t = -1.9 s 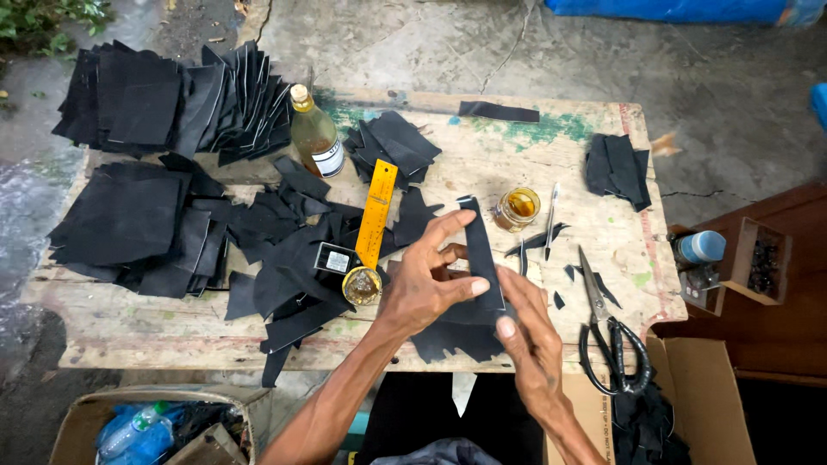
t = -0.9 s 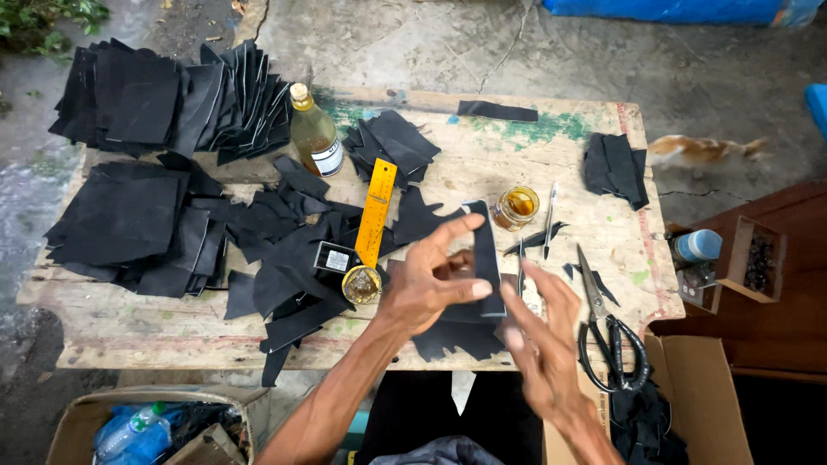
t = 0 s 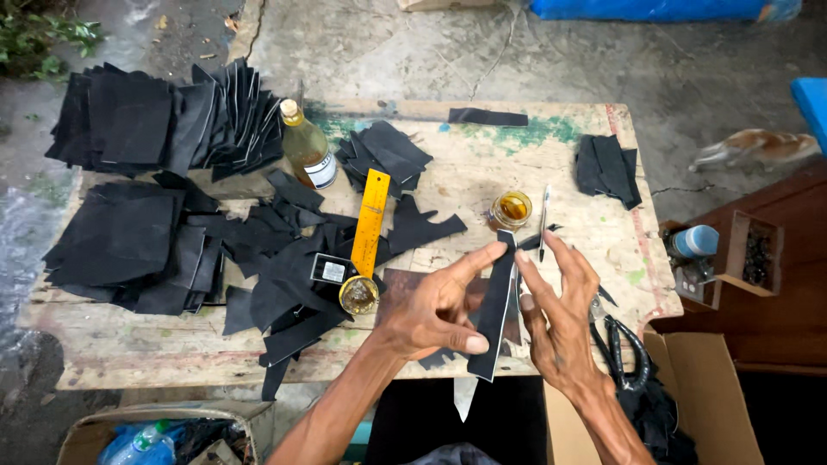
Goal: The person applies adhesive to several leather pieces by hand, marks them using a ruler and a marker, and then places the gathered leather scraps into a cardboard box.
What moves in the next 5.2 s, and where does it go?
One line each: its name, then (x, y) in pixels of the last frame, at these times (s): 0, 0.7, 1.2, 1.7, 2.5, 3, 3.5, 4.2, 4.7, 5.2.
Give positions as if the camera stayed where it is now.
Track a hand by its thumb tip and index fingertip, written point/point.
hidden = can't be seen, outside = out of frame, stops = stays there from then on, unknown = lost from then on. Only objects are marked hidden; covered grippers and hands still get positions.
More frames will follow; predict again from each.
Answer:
narrow black leather strip: (492, 305) (493, 315) (479, 220) (473, 219) (460, 132) (467, 147) stops
wide black leather piece with jagged edge: (446, 354) (446, 354) (446, 354) (446, 354) (446, 354) (446, 354) (446, 354) (421, 299) (404, 292) (405, 311)
left hand: (480, 344)/(500, 249) (484, 357)/(498, 259) (478, 261)/(430, 191) (449, 230)/(413, 202) (420, 156)/(409, 140) (393, 151)/(374, 131) (411, 323)/(409, 299) (407, 367)/(405, 333) (403, 357)/(397, 321) (415, 327)/(408, 293)
right hand: (528, 294)/(516, 255) (530, 309)/(512, 269) (523, 302)/(544, 254) (491, 277)/(512, 223) (501, 154)/(514, 146) (499, 193)/(488, 177) (514, 252)/(487, 241) (521, 261)/(485, 242) (527, 242)/(496, 227) (531, 246)/(500, 236)

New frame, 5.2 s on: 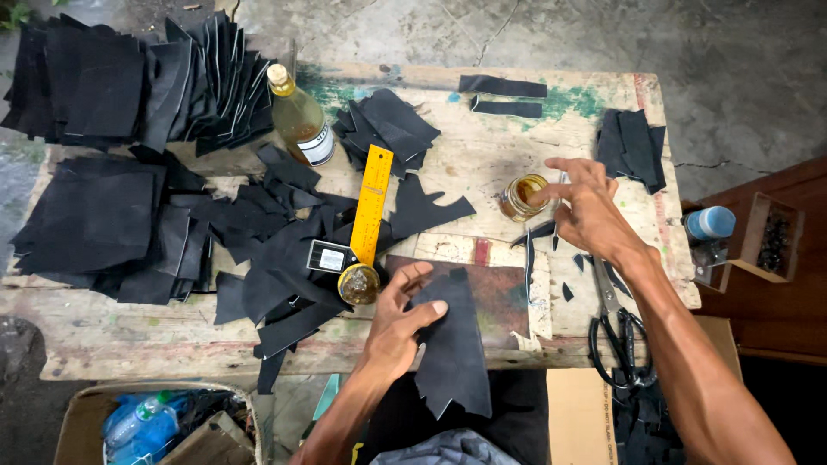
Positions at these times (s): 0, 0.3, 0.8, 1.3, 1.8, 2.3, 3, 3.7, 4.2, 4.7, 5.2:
wide black leather piece with jagged edge: (451, 344) (454, 337) (475, 326) (501, 334) (496, 338) (495, 329) (495, 326) (496, 326) (496, 326) (503, 335) (492, 311)
left hand: (441, 311)/(432, 272) (452, 300)/(439, 278) (479, 312)/(473, 275) (508, 308)/(506, 266) (506, 310)/(504, 265) (505, 300)/(502, 257) (506, 297)/(503, 252) (506, 292)/(503, 247) (507, 295)/(504, 250) (512, 303)/(509, 258) (501, 280)/(493, 235)
right hand: (571, 220)/(536, 208) (570, 215)/(538, 207) (582, 207)/(559, 204) (543, 288)/(544, 247) (542, 292)/(541, 252) (545, 301)/(543, 262) (542, 300)/(541, 257) (547, 316)/(541, 274) (552, 313)/(542, 274) (555, 296)/(551, 255) (542, 328)/(531, 273)

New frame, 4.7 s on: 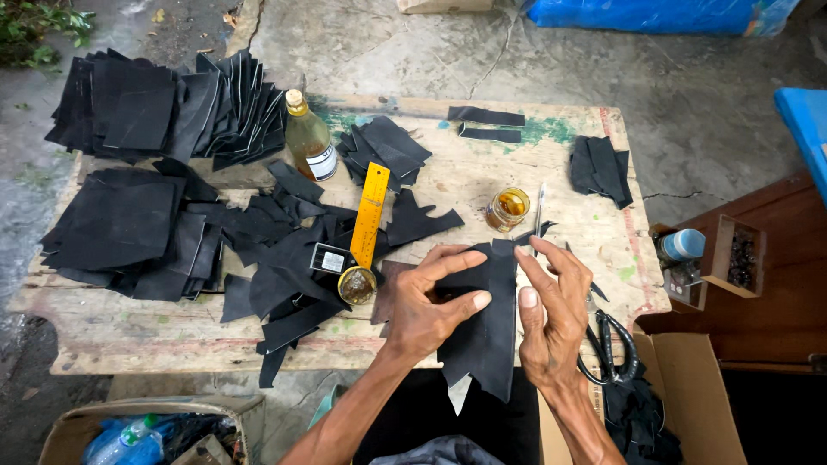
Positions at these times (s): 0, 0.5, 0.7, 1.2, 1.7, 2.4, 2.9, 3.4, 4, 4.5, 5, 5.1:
wide black leather piece with jagged edge: (481, 319) (470, 299) (465, 287) (429, 322) (415, 317) (420, 319) (420, 318) (425, 319) (424, 316) (423, 313) (447, 275) (460, 277)
left hand: (487, 301)/(481, 262) (476, 281)/(466, 241) (466, 273)/(454, 233) (430, 306)/(416, 293) (423, 327)/(421, 288) (431, 338)/(428, 296) (432, 337)/(429, 295) (438, 339)/(435, 297) (437, 337)/(434, 293) (438, 334)/(436, 288) (468, 306)/(451, 245) (479, 309)/(464, 247)
right hand: (523, 287)/(517, 254) (514, 317)/(502, 272) (509, 331)/(499, 286) (532, 243)/(506, 226) (539, 241)/(506, 228) (535, 244)/(502, 231) (531, 242)/(502, 232) (531, 247)/(496, 233) (540, 242)/(507, 230) (538, 240)/(506, 231) (504, 283)/(502, 254) (504, 296)/(503, 257)

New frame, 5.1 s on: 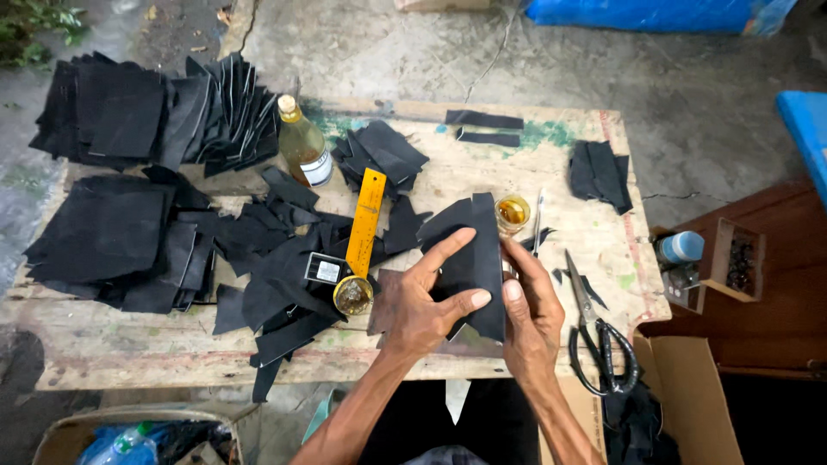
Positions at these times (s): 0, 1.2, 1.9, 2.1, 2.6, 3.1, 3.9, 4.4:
wide black leather piece with jagged edge: (467, 266) (463, 244) (452, 236) (448, 232) (454, 235) (457, 235) (447, 230) (458, 257)
left hand: (487, 298)/(471, 236) (486, 275)/(468, 211) (484, 265)/(458, 203) (478, 264)/(452, 202) (483, 266)/(458, 203) (485, 265)/(458, 204) (480, 256)/(451, 197) (472, 282)/(462, 223)
right hand: (511, 286)/(511, 247) (516, 319)/(511, 280) (510, 321)/(509, 287) (512, 327)/(513, 298) (511, 324)/(508, 281) (504, 317)/(511, 279) (519, 316)/(516, 295) (538, 296)/(524, 250)

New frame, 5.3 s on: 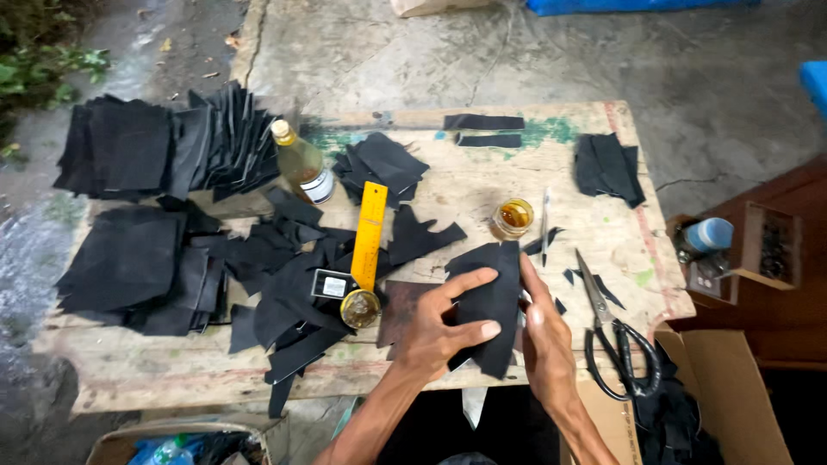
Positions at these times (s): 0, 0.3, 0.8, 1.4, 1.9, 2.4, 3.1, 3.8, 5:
wide black leather piece with jagged edge: (486, 306) (470, 279) (477, 247) (475, 183) stops
roughly rectangular black leather piece: (390, 160) (390, 160) (390, 160) (390, 160) (390, 160) (390, 160) (390, 160) (390, 160) (451, 309)
left hand: (496, 333)/(495, 279) (489, 302)/(476, 252) (478, 254)/(462, 224) (450, 192)/(441, 179) (454, 190)/(445, 176) (333, 187)/(331, 198) (449, 345)/(445, 295) (418, 287)/(415, 249) (418, 293)/(408, 282)
right hand: (536, 304)/(524, 261) (522, 346)/(516, 296) (503, 294)/(546, 253) (509, 184)/(528, 159) (508, 187)/(534, 160) (597, 293)/(610, 280) (548, 355)/(566, 320) (522, 354)/(539, 320) (515, 347)/(532, 318)

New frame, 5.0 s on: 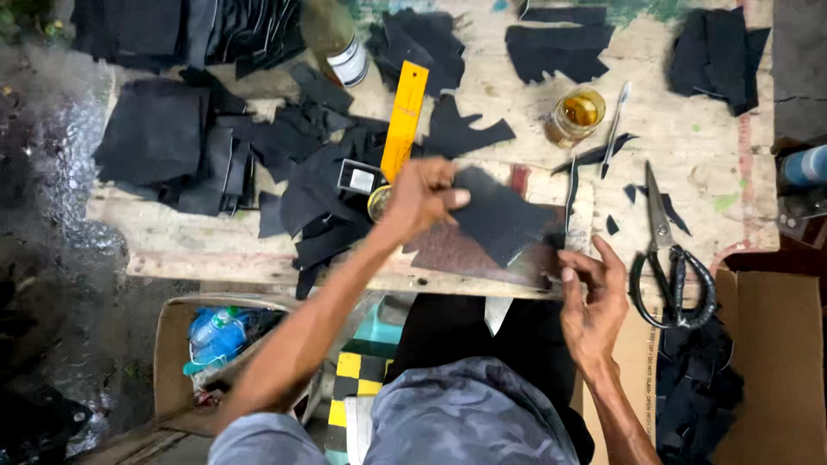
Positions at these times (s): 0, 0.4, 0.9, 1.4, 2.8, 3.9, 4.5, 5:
roughly rectangular black leather piece: (498, 216) (504, 255) (516, 261) (500, 273) (493, 266) stops
left hand: (468, 197)/(459, 183) (464, 242)/(459, 229) (487, 248)/(473, 237) (549, 242)/(559, 217) (433, 247)/(425, 224) (582, 168)/(565, 89) (572, 165)/(565, 94) (376, 255)/(406, 231)
right hand: (570, 268)/(598, 238) (557, 279)/(583, 242) (550, 286)/(575, 248) (556, 283)/(580, 248) (570, 278)/(593, 254) (630, 185)/(620, 140) (635, 191)/(653, 154) (599, 222)/(635, 175)

